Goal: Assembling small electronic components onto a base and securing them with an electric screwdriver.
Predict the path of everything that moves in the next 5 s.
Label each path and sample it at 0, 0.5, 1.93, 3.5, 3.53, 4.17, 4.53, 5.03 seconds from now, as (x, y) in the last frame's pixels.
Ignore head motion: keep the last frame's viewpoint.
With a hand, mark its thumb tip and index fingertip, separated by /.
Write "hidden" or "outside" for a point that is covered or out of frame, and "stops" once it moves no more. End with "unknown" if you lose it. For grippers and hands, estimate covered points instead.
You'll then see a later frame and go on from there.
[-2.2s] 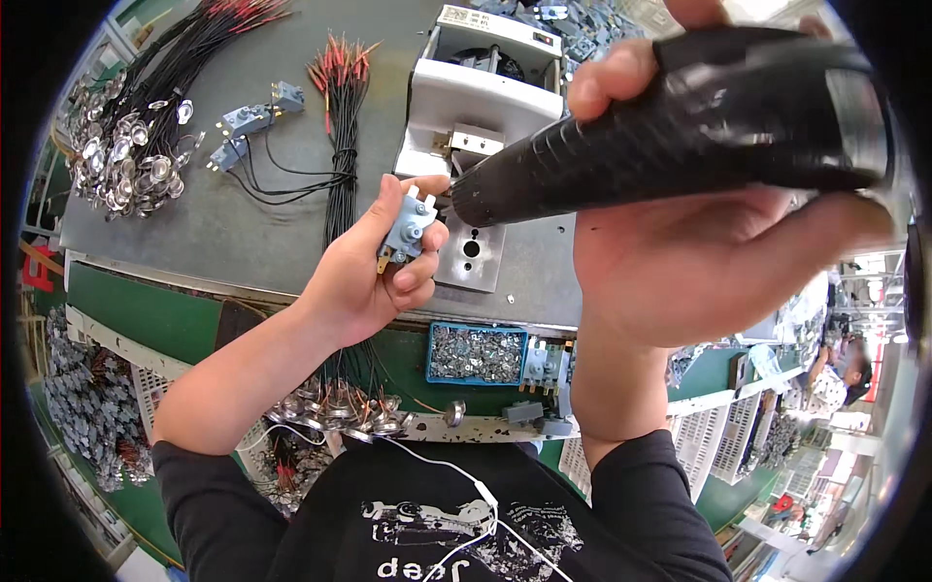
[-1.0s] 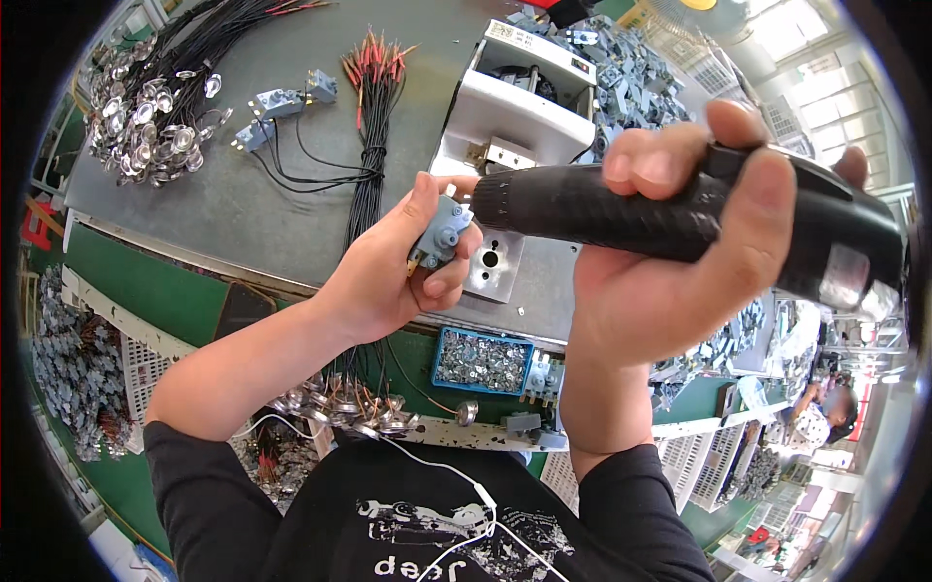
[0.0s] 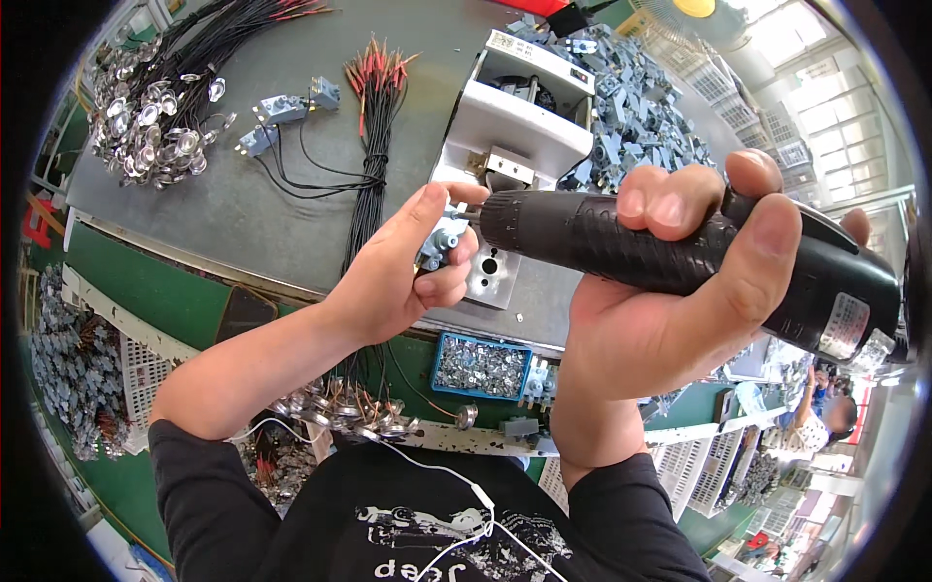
black electric screwdriver: (684, 255) (692, 228) (624, 177) stops
blue-grey plastic base: (443, 236) (450, 242) (488, 257) (483, 275) (483, 273) (495, 263) stops
metal disc with black wire: (466, 416) (466, 416) (466, 416) (466, 416) (466, 416) (466, 416) (496, 368) (540, 293)
left hand: (429, 181)/(482, 194) (436, 185)/(489, 206) (456, 274)/(495, 269) (479, 289)/(511, 267) (478, 290)/(508, 265) (411, 372)/(431, 348) (421, 351)/(440, 342) (480, 329)/(480, 316)
right hand: (780, 224)/(845, 190) (857, 407)/(873, 154) (753, 247)/(814, 213) (771, 500)/(796, 499) (769, 492)/(797, 491) (482, 393)/(467, 351) (504, 361)/(487, 334) (549, 290)/(541, 264)

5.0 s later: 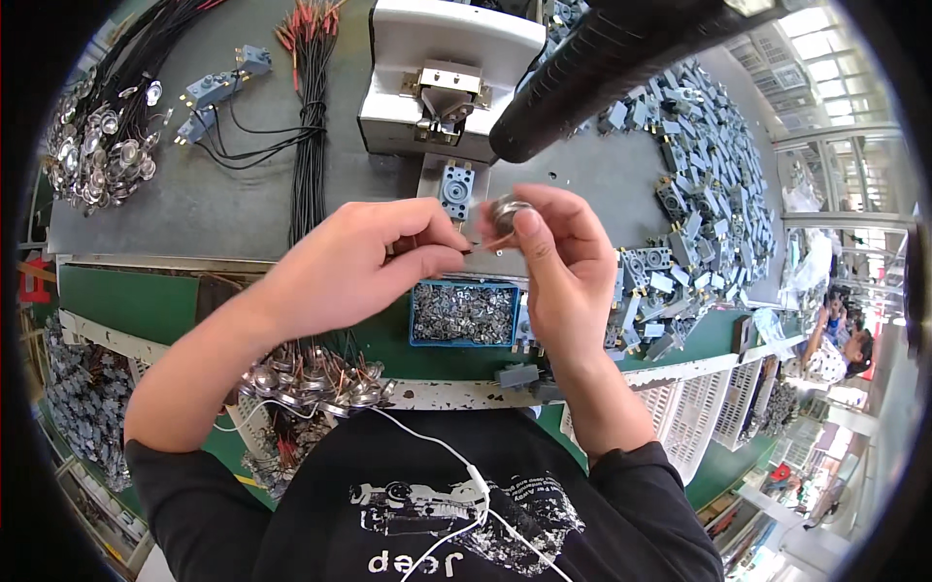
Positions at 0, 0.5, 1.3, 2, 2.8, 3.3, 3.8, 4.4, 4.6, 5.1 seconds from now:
black electric screwdriver: (626, 51) (626, 51) (626, 51) (626, 51) (574, 3) outside (637, 45) (594, 43) (568, 29) (541, 46)
metal disc with black wire: (508, 217) (487, 271) (447, 288) (456, 200) stops
left hand: (447, 270)/(446, 254) (406, 267)/(427, 257) (409, 317)/(416, 320) (435, 211)/(446, 193) (440, 211)/(442, 194) (439, 221)/(446, 199) stops
right hand: (522, 213)/(510, 183) (484, 300)/(463, 247) (447, 289)/(428, 270) (830, 96)/(849, 67) outside outside (500, 1)/outside (477, 5)/outside (455, 18)/outside (430, 24)/outside

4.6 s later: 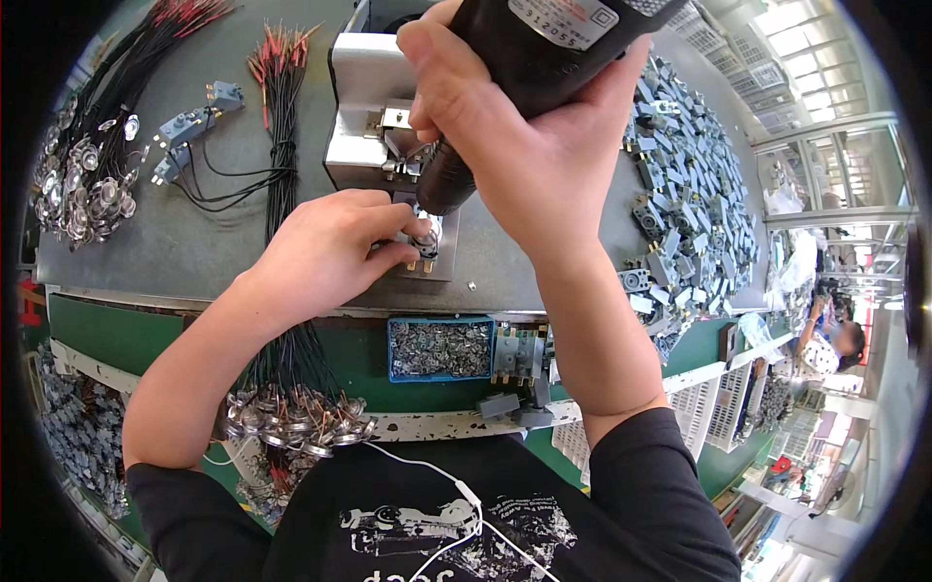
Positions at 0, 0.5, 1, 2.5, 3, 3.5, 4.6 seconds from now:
black electric screwdriver: (524, 58) (495, 81) hidden (610, 71) (646, 137) (628, 139) (572, 128)
left hand: (405, 256)/(407, 235) (400, 257)/(412, 235) (397, 237)/(405, 206) (432, 381)/(445, 377) (405, 259)/(404, 251) (414, 257)/(404, 228) (420, 266)/(418, 221)
right hand: (395, 68)/outside (366, 81)/outside (418, 7)/outside (453, 43)/outside (561, 118)/(621, 69) (514, 120)/(551, 67) (398, 145)/(405, 114)

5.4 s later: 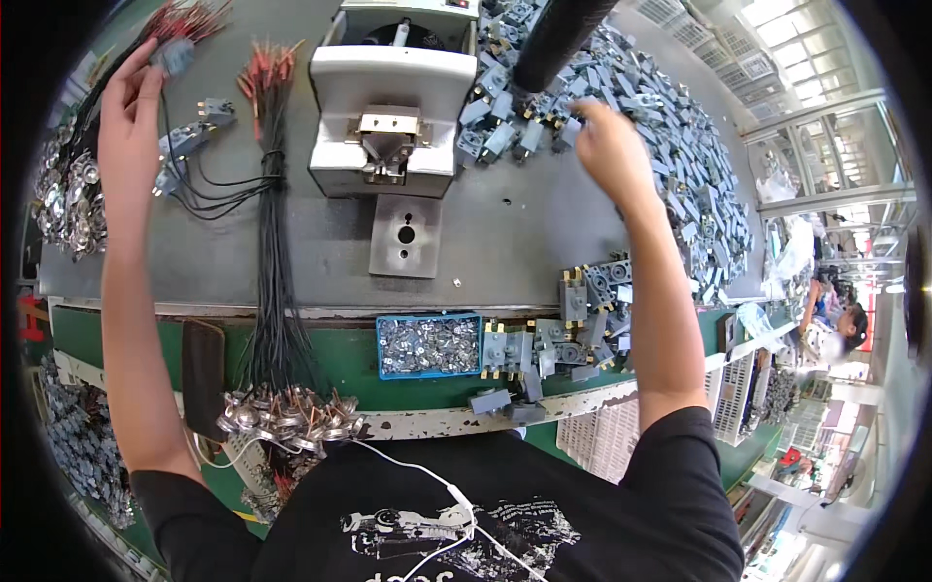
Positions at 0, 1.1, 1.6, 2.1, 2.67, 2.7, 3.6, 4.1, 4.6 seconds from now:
blue-grey plastic base: (175, 57) (218, 107) stops
blue-grey plastic base: (571, 128) (411, 233) stops
metal disc with black wire: hidden (406, 387) (458, 367) (464, 317) (472, 255) (480, 253) (443, 275) (401, 312) (412, 233)
left hand: (177, 84)/(168, 51) (320, 343)/(325, 328) (341, 336)/(359, 324) (339, 304)/(374, 285) (353, 271)/(384, 248) (363, 269)/(392, 245) (364, 276)/(390, 279) (374, 336)/(399, 312) (391, 248)/(396, 226)
right hand: (596, 127)/(580, 107) (431, 268)/(419, 225) (422, 259)/(419, 223) (433, 319)/(409, 289) (448, 270)/(443, 219) (453, 266)/(453, 217) (440, 291)/(417, 253) (443, 289)/(440, 230) (655, 141)/(704, 68)

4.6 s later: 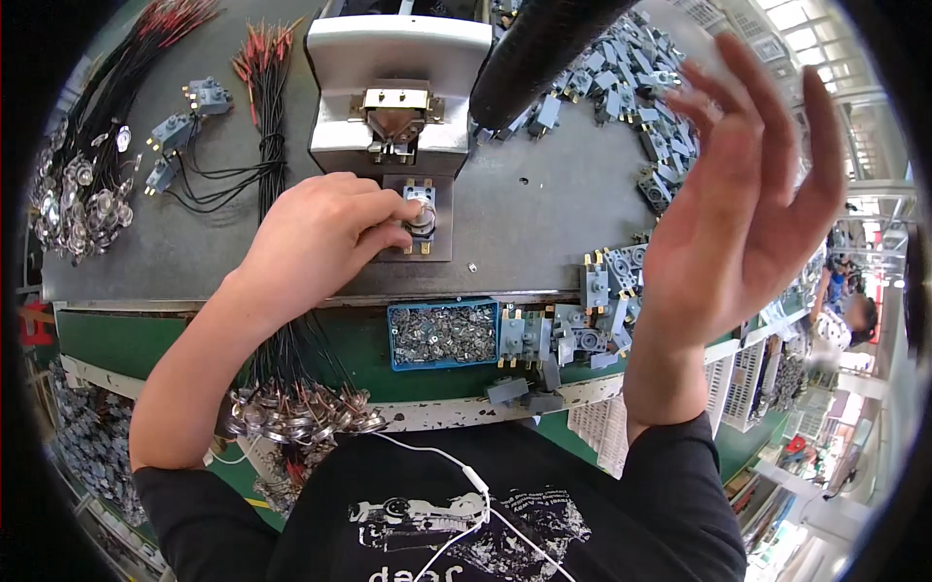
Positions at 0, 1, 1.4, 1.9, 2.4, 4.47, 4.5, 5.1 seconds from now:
black electric screwdriver: (542, 44) outside outside (556, 24) (514, 34) (566, 5) (590, 11) (643, 93)
left hand: (397, 237)/(401, 213) (406, 239)/(402, 218) (409, 241)/(405, 217) (408, 241)/(403, 214) (408, 240)/(401, 214) (422, 325)/(436, 312) (411, 306)/(426, 292) (410, 241)/(404, 230)
right hand: (705, 127)/(753, 51) outside outside (399, 6)/outside (379, 24)/outside (388, 26)/outside (426, 31)/outside (519, 104)/(571, 17)

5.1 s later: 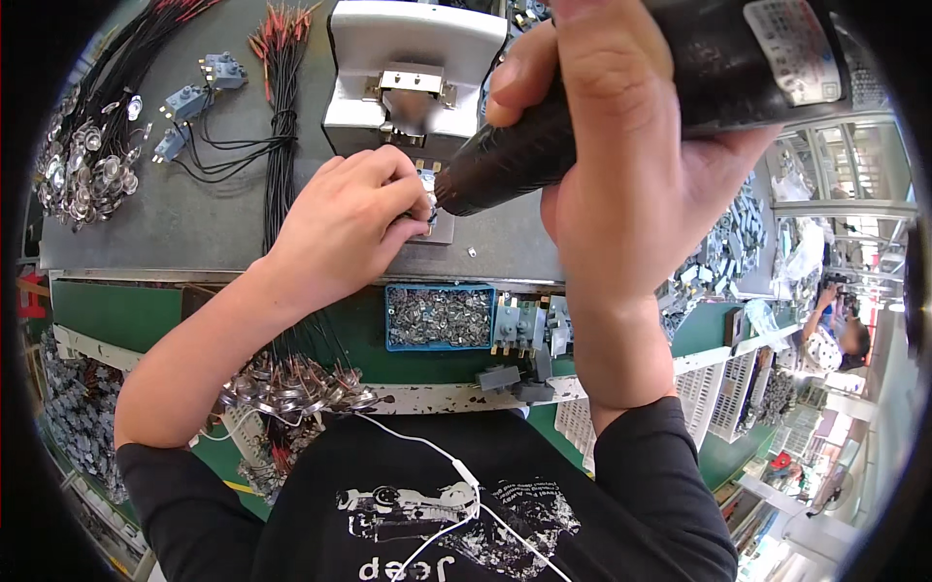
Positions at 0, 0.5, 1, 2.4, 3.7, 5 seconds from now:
black electric screwdriver: (648, 95) (637, 92) (603, 74) (622, 41) stops
blue-grey plastic base: (425, 198) (425, 198) (413, 212) (193, 72) stops
blue-grey plastic base: hidden hidden hidden (641, 180) (432, 206) (420, 196)
metal disc with black wire: hidden hidden hidden hidden (452, 357) (497, 214)
left hand: (413, 222)/(408, 211) (415, 225)/(416, 184) (416, 225)/(421, 182) (159, 42)/(156, 16) (352, 309)/(385, 297) (395, 264)/(403, 243)
right hand: (529, 92)/(583, 17) (495, 96)/(536, 9) (477, 56)/outside (642, 183)/(654, 167) (444, 229)/(409, 171) (481, 228)/(492, 187)

